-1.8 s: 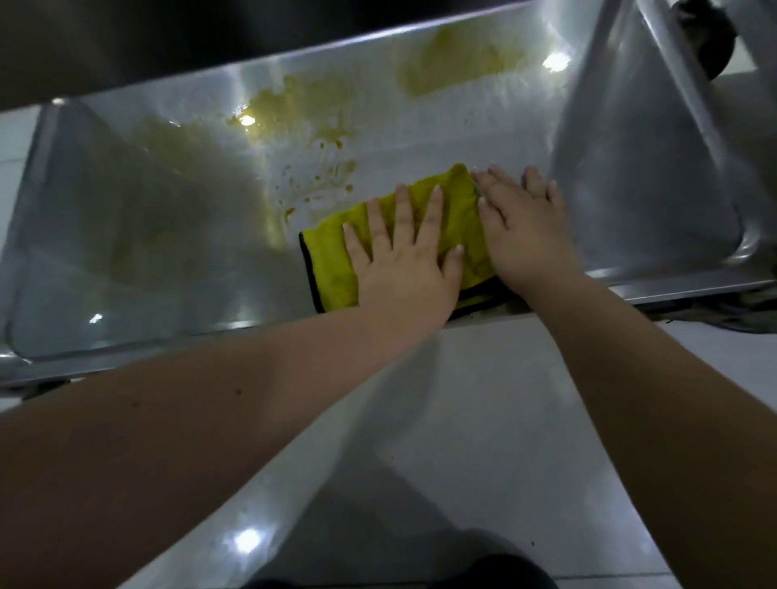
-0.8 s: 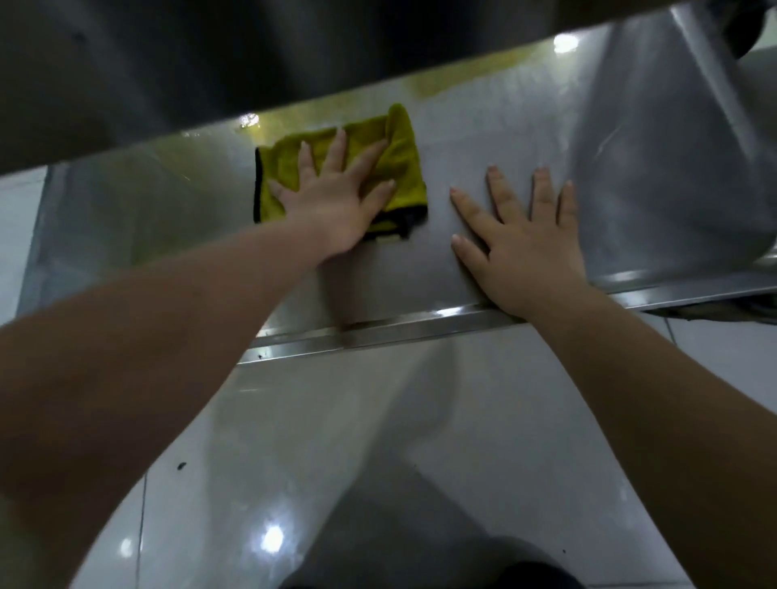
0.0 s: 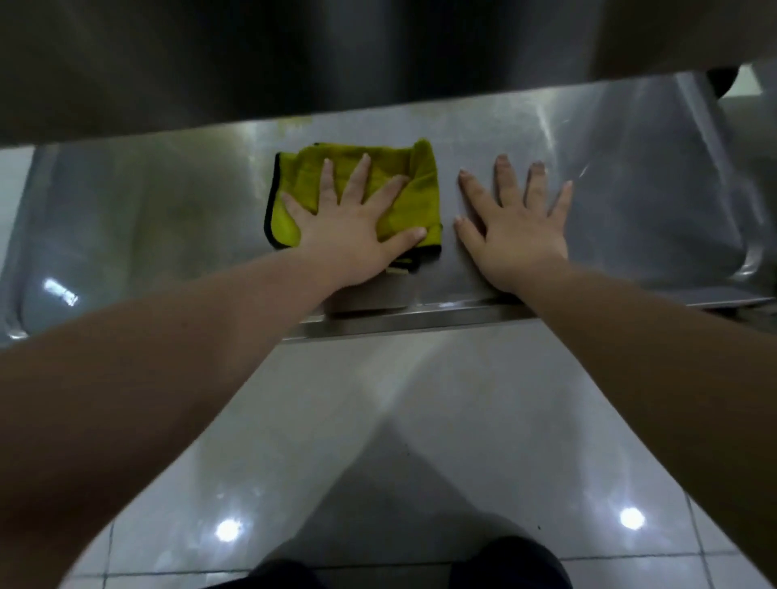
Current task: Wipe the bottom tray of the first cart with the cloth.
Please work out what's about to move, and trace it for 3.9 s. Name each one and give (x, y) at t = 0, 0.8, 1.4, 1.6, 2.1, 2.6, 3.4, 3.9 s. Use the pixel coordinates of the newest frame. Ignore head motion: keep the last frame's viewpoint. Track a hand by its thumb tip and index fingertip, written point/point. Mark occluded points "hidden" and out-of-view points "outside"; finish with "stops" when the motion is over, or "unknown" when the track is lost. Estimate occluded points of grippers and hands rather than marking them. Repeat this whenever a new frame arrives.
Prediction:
yellow cloth with black trim: (354, 203) (327, 169) (288, 239) (281, 175) (271, 187) (197, 268) (184, 191) (159, 273)
left hand: (421, 228)/(401, 172) (395, 179)/(374, 133) (355, 254)/(338, 197) (349, 185)/(328, 141) (326, 194)/(308, 149) (256, 292)/(239, 235) (241, 197)/(222, 154) (214, 287)/(201, 234)
right hand: (459, 214)/(467, 167) (424, 225)/(423, 181) (424, 242)/(422, 196) (421, 240)/(418, 194) (350, 229)/(361, 180) (350, 235)/(352, 191) (284, 272)/(285, 219) (288, 273)/(285, 222)

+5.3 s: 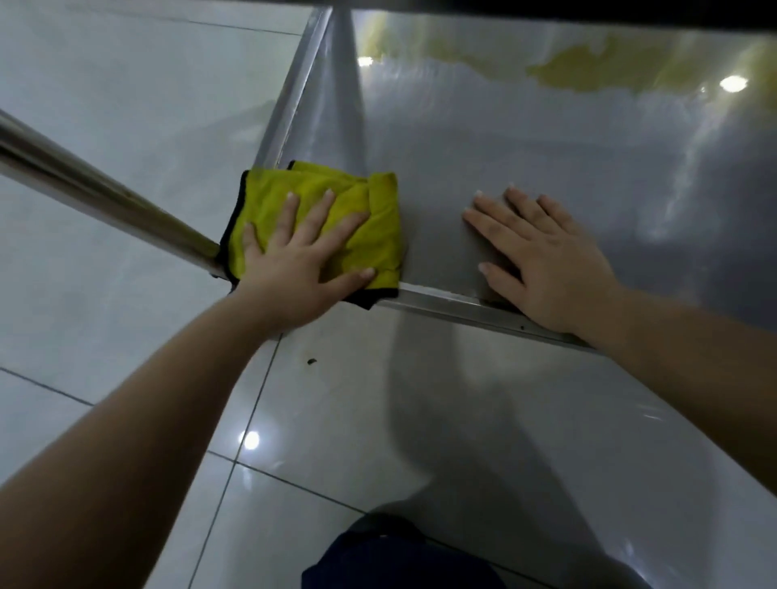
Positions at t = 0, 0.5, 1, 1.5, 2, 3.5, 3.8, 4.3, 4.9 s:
yellow cloth with black trim: (316, 231) (415, 106) (529, 111) (392, 110) (516, 181) (679, 235) (688, 240) (734, 251) (580, 325)
left hand: (368, 275)/(361, 213) (484, 125)/(462, 78) (607, 141)/(587, 87) (449, 128)/(421, 86) (578, 219)/(565, 153) (765, 295)/(749, 216) (694, 207)/(693, 152) (698, 195)/(665, 173) (467, 269)/(460, 234)
right hand: (481, 263)/(472, 210) (555, 235)/(551, 186) (609, 237)/(619, 180) (617, 234)/(626, 174) (611, 239)/(629, 178) outside outside outside (716, 344)/(664, 280)

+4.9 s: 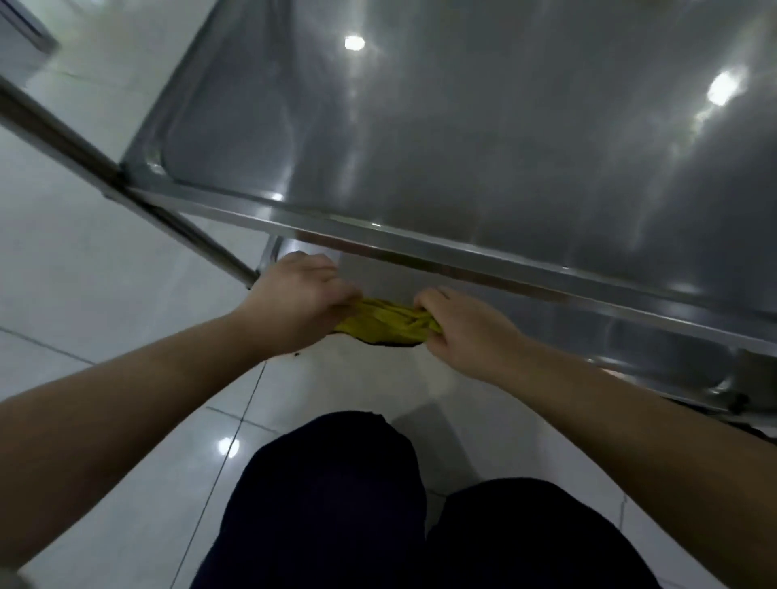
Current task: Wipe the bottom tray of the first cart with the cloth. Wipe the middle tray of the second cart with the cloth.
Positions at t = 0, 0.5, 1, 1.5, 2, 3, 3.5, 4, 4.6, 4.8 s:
yellow cloth with black trim: (385, 323) (131, 320) hidden hidden hidden hidden outside outside hidden hidden
left hand: (349, 305)/(349, 294) (69, 286)/(53, 292) unknown
right hand: (426, 330)/(415, 310) (180, 323)/(160, 311) unknown

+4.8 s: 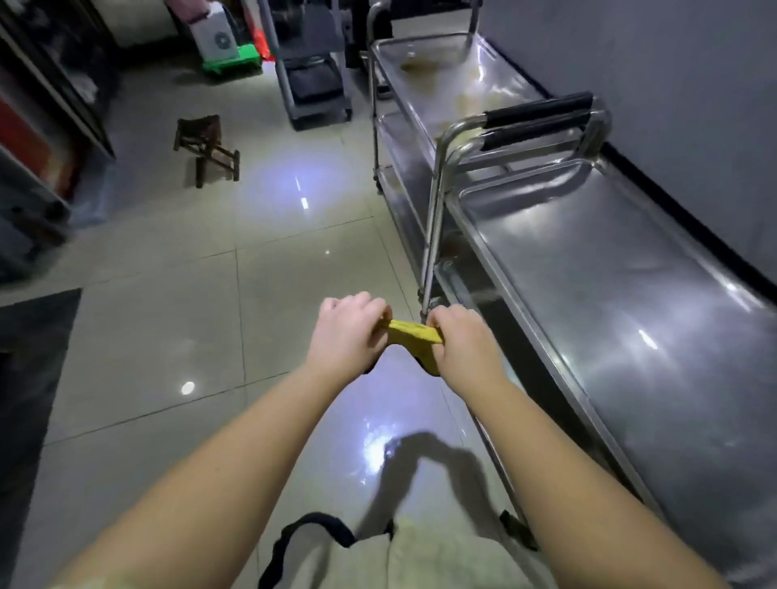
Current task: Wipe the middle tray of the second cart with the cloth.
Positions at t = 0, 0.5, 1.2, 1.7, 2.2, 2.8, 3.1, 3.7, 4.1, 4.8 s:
yellow cloth with black trim: (413, 340) (445, 305) (462, 392) (523, 378) (526, 387) (542, 396) (573, 434) (607, 501) (575, 441) (572, 429)
left hand: (380, 329)/(382, 324) (422, 290)/(427, 285) (457, 381)/(463, 382) (502, 343)/(504, 342) (536, 351)/(554, 347) (539, 356)/(558, 352) (544, 363)/(561, 355) (560, 385)/(580, 383) (563, 384)/(584, 384) (568, 385)/(587, 379)
right hand: (430, 338)/(428, 328) (459, 330)/(456, 314) (473, 412)/(477, 407) (522, 369)/(546, 363) (520, 365)/(540, 359) (535, 371)/(555, 368) (568, 407)/(590, 405) (606, 473)/(632, 476) (568, 412)/(588, 410) (565, 405)/(584, 400)

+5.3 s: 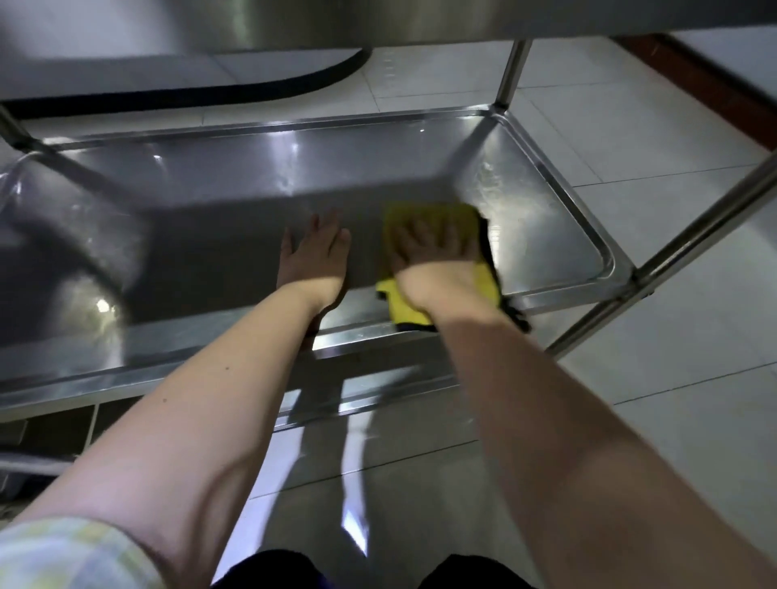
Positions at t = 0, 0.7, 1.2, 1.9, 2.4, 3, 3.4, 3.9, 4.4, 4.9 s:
yellow cloth with black trim: (438, 265) (376, 275) (236, 272) (259, 276) (172, 285) (43, 318) (195, 295) (2, 332) (267, 306) (374, 317)
left hand: (334, 240)/(337, 218) (409, 233)/(398, 208) (272, 246)/(271, 218) (299, 252)/(294, 220) (214, 259)/(208, 227) (90, 287)/(78, 253) (237, 280)/(237, 248) (55, 302)/(40, 268) (309, 288)/(300, 256) (417, 312)/(417, 284)
right hand: (392, 248)/(396, 220) (415, 250)/(416, 217) (390, 265)/(408, 228) (320, 259)/(320, 231) (256, 282)/(260, 244) (256, 279)/(258, 245) (261, 277)/(264, 245) (263, 278)/(264, 245) (325, 248)/(319, 231) (431, 246)/(415, 235)

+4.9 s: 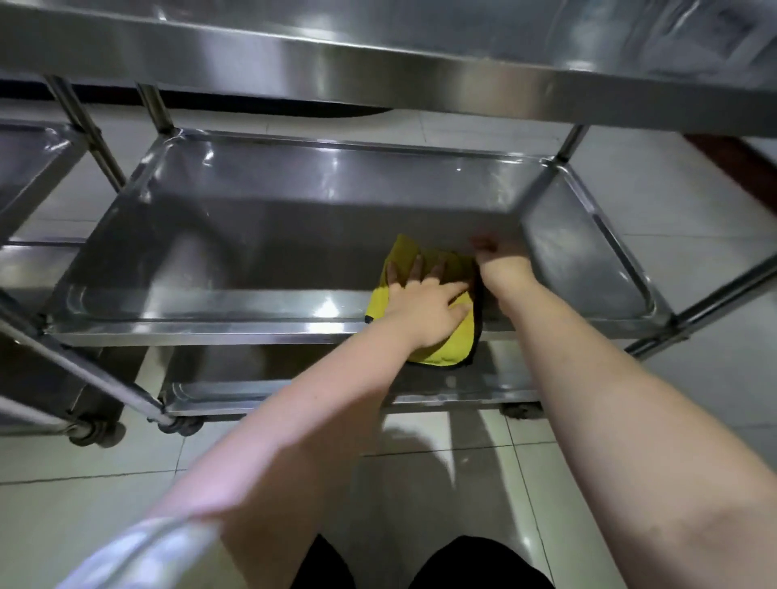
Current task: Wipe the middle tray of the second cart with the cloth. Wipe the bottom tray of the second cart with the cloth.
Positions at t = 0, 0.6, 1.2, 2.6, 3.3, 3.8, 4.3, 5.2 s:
yellow cloth with black trim: (426, 301) (423, 308) (454, 284) (444, 382) (430, 361) (457, 350) (515, 357) (519, 355)
left hand: (465, 300)/(465, 280) (412, 289)/(374, 273) (423, 263)/(432, 250) (389, 358)/(390, 336) (375, 355)/(375, 331) (377, 353)/(377, 331) (380, 353)/(380, 332) (393, 359)/(380, 334)
right hand: (480, 252)/(466, 242) (412, 252)/(407, 231) (502, 293)/(486, 263) (419, 387)/(425, 363) (400, 350)/(415, 328) (427, 341)/(433, 321) (485, 347)/(491, 327) (489, 343)/(497, 326)

